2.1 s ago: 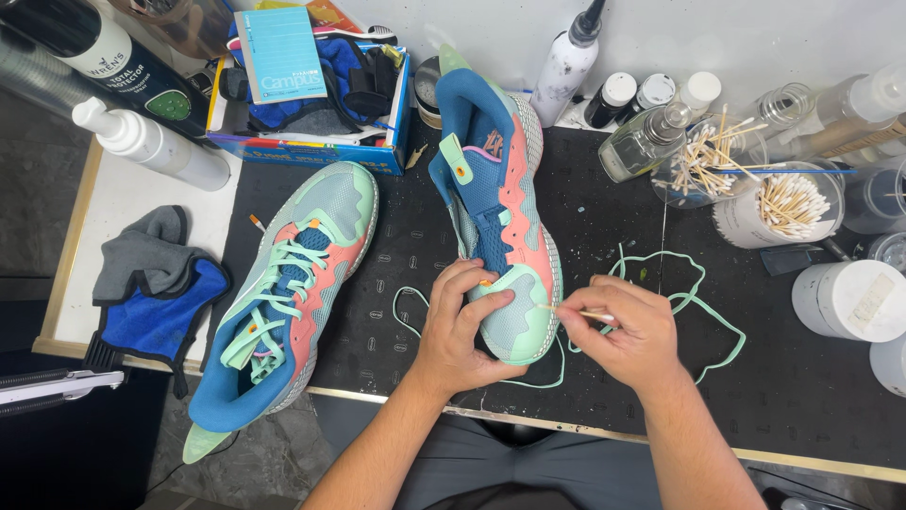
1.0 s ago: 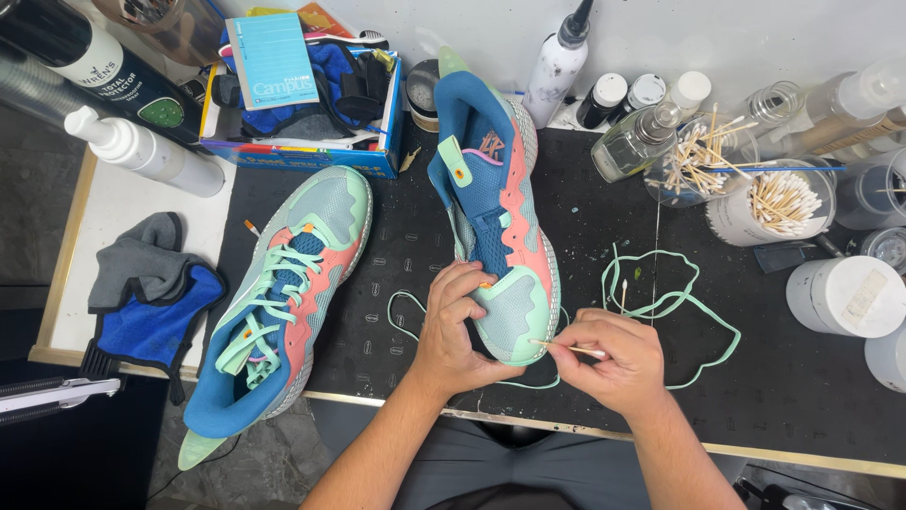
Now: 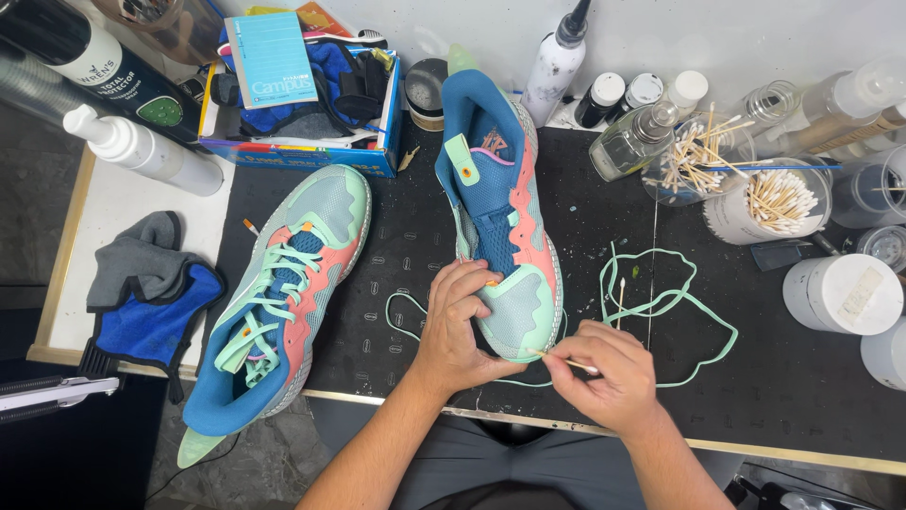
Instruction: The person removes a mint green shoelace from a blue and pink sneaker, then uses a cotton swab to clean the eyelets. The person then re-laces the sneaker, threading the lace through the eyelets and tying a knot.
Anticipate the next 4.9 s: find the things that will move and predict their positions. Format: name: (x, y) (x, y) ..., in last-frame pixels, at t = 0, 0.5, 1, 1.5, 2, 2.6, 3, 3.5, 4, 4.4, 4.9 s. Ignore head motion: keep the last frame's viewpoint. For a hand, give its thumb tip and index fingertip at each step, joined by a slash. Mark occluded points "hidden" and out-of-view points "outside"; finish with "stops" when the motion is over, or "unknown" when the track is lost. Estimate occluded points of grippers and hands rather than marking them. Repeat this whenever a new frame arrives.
blue, pink and mint sneaker: (501, 220) (523, 230) (540, 240) (546, 237) (518, 262) (504, 236) stops
mint green shoelace: (662, 300) (662, 300) (662, 300) (662, 300) (662, 300) (630, 324) (658, 322) (674, 331) (658, 319) (672, 308) (693, 316)
wooden cotton swab: (569, 363) (620, 301) (687, 289) (739, 274) hidden hidden hidden hidden hidden hidden hidden
left hand: (532, 355)/(484, 307) (566, 382)/(553, 311) (488, 296)/(486, 285) (550, 215)/(536, 174) (553, 208)/(528, 189) (426, 373)/(431, 345) (441, 377)/(434, 359) (542, 384)/(550, 365) (458, 321)/(472, 303) (506, 345)/(499, 332) (475, 236)/(499, 198)
right hand: (552, 350)/(561, 348) (637, 303)/(618, 320) (704, 296)/(697, 303) (741, 275)/(747, 276) (748, 219)/(779, 184) (625, 334)/(631, 321) (675, 330)/(676, 316) (555, 382)/(543, 350) (691, 306)/(687, 290) (550, 355)/(548, 321) (715, 258)/(732, 222)

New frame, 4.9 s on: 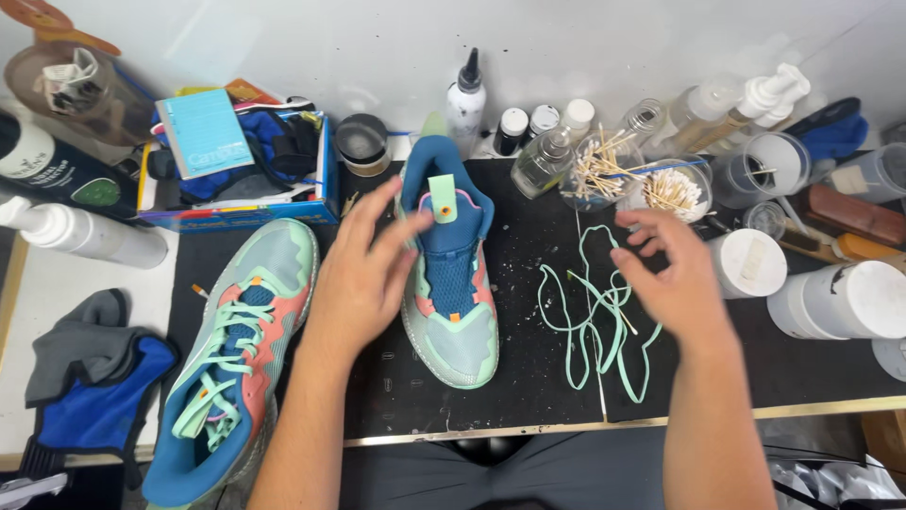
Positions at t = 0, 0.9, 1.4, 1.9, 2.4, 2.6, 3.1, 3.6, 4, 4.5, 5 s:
blue, pink and mint sneaker: (447, 262) (443, 248) (460, 244) (441, 242) (441, 242) (441, 242) (441, 242) (447, 246) (440, 289) stops
wooden cotton swab: hidden hidden (696, 214) (654, 196) (617, 158) (609, 144) (597, 142) (580, 238) (520, 307) (512, 315) (505, 313)
left hand: (410, 259)/(424, 223) (441, 239)/(399, 218) (415, 223)/(401, 207) (576, 156)/(561, 110) (574, 150)/(564, 119) (574, 149)/(564, 118) (588, 147)/(574, 104) (476, 266)/(476, 249) (473, 304)/(471, 303) (466, 302)/(472, 296) (465, 303)/(468, 299)
right hand: (618, 252)/(624, 221) (666, 226)/(667, 213) (705, 228)/(708, 212) (661, 204)/(662, 195) (616, 158)/(631, 161) (610, 145)/(624, 149) (594, 139)/(610, 145) (583, 234)/(593, 234) (523, 310)/(537, 308) (509, 316)/(527, 315) (501, 313)/(519, 314)

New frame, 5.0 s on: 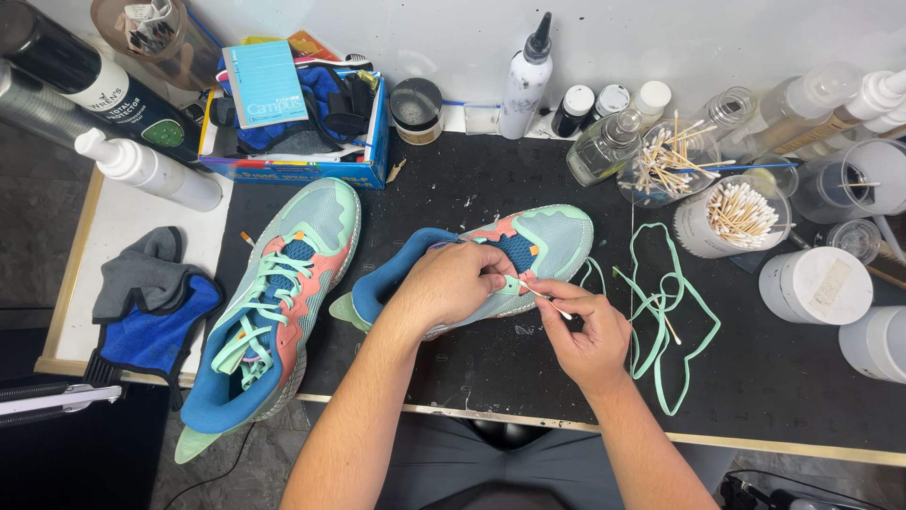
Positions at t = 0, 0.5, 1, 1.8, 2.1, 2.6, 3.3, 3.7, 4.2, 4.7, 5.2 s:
blue, pink and mint sneaker: (476, 266) (476, 266) (475, 266) (477, 266) (479, 265) (478, 268) (500, 261) (496, 266) (493, 261) (489, 255) (484, 245)
mint green shoelace: (661, 305) (661, 305) (661, 305) (661, 305) (661, 305) (661, 305) (661, 305) (669, 320) (641, 327) (657, 326) (649, 331)
wooden cotton swab: (545, 299) (543, 300) (542, 302) (534, 283) (527, 272) (705, 261) hidden hidden hidden hidden hidden
left hand: (504, 283)/(507, 279) (504, 283)/(508, 279) (505, 281)/(508, 277) (503, 278)/(508, 275) (508, 281)/(509, 275) (451, 335)/(456, 290) (457, 223)/(480, 197) (485, 195)/(494, 177) (509, 214)/(504, 202) (507, 238)/(509, 219) (481, 324)/(479, 302)
right hand: (541, 298)/(560, 301) (537, 297)/(557, 306) (533, 297)/(554, 309) (529, 290)/(544, 283) (526, 277)/(541, 268) (691, 267)/(706, 235) (727, 204)/(754, 171) (688, 301)/(690, 291) (643, 283)/(655, 277) (539, 319)/(540, 313) (517, 319)/(515, 303)

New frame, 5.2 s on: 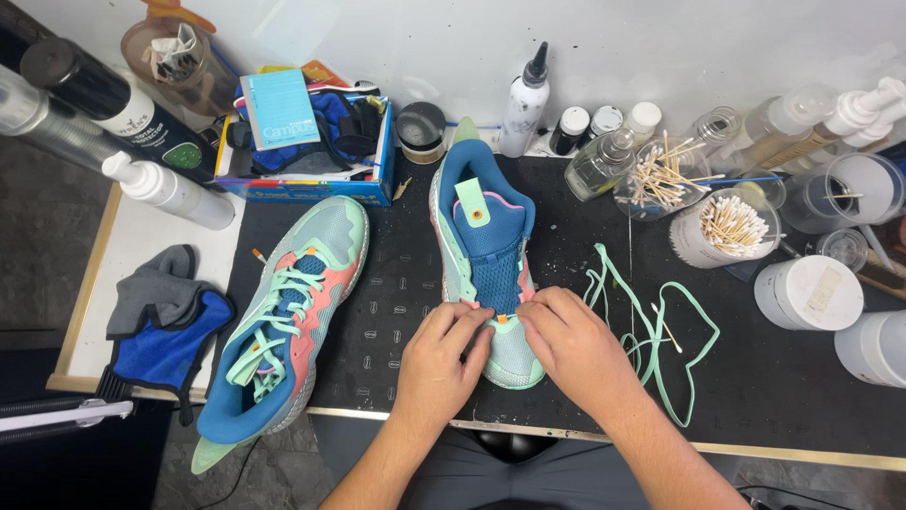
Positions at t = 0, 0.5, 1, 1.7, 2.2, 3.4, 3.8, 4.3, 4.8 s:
mint green shoelace: (651, 337) (643, 331) (642, 331) (645, 332) (645, 330) (522, 317) (595, 339) (594, 320) (600, 322)
left hand: (490, 334)/(488, 312) (489, 329)/(489, 313) (490, 328)/(490, 312) (496, 329)/(494, 315) (498, 328)/(496, 314) (349, 297)/(347, 283) (449, 328)/(446, 309) (354, 289)/(344, 290) (489, 318)/(489, 295)
right hand: (524, 329)/(522, 313) (522, 327)/(522, 315) (522, 327)/(522, 317) (521, 328)/(524, 318) (521, 330)/(526, 320) (533, 336)/(539, 320) (653, 330)/(654, 314) (699, 325)/(703, 316) (671, 358)/(675, 350)

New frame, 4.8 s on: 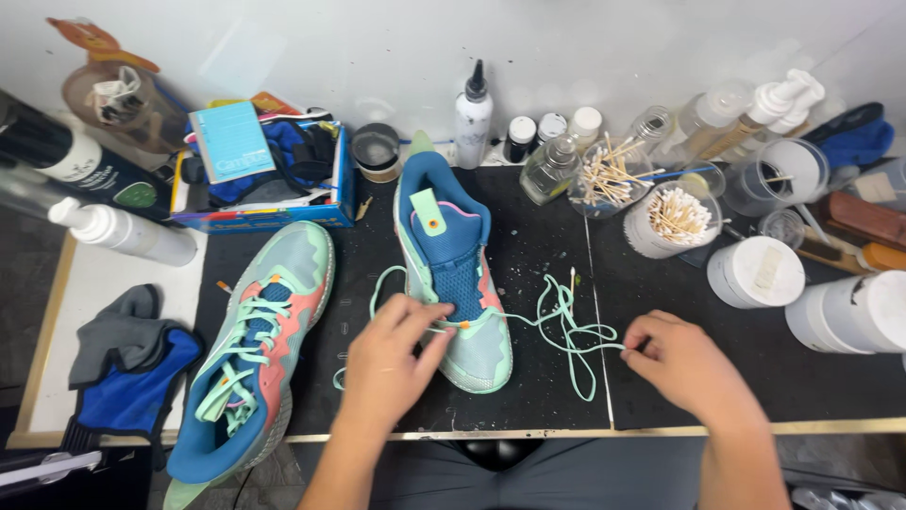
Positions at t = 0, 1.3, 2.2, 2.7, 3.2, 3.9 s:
mint green shoelace: (559, 326) (447, 302) (448, 302) (431, 269) (456, 275) (404, 247)
left hand: (447, 332)/(445, 310) (421, 279)/(422, 274) (428, 264)/(431, 261) (291, 118)/(297, 118) (434, 288)/(452, 307) (328, 90)/(370, 95)
right hand: (630, 355)/(634, 346) (461, 294)/(468, 278) (452, 310)/(446, 261) (486, 347)/(473, 379) (467, 273)/(452, 299) (439, 347)/(440, 364)

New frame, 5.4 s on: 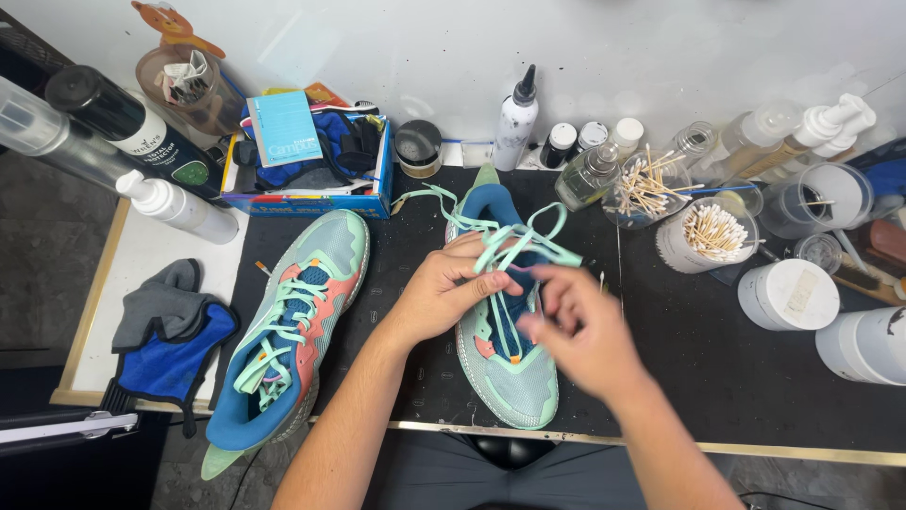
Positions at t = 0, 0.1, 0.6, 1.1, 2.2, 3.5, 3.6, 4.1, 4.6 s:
blue, pink and mint sneaker: (505, 305) (505, 305) (505, 305) (505, 305) (517, 275) (504, 287) (499, 284) (506, 286) (507, 277)
mint green shoelace: (510, 252) (509, 256) (549, 307) (568, 345) (573, 329) (557, 311) (553, 307) (542, 290) (526, 299)
left hand: (508, 287)/(519, 285) (514, 291)/(518, 274) (322, 257)/(315, 247) (403, 298)/(334, 249) (553, 300)/(557, 292) (539, 306)/(542, 301) (538, 304)/(543, 298) (503, 261)/(506, 251) (522, 308)/(512, 292)
right hand: (524, 324)/(532, 278) (517, 353)/(525, 308) (774, 358)/(783, 327) (748, 352)/(775, 321) (578, 323)/(581, 314) (541, 315)/(563, 306) (539, 313)/(560, 301) (539, 316)/(555, 303) (542, 321)/(547, 302)

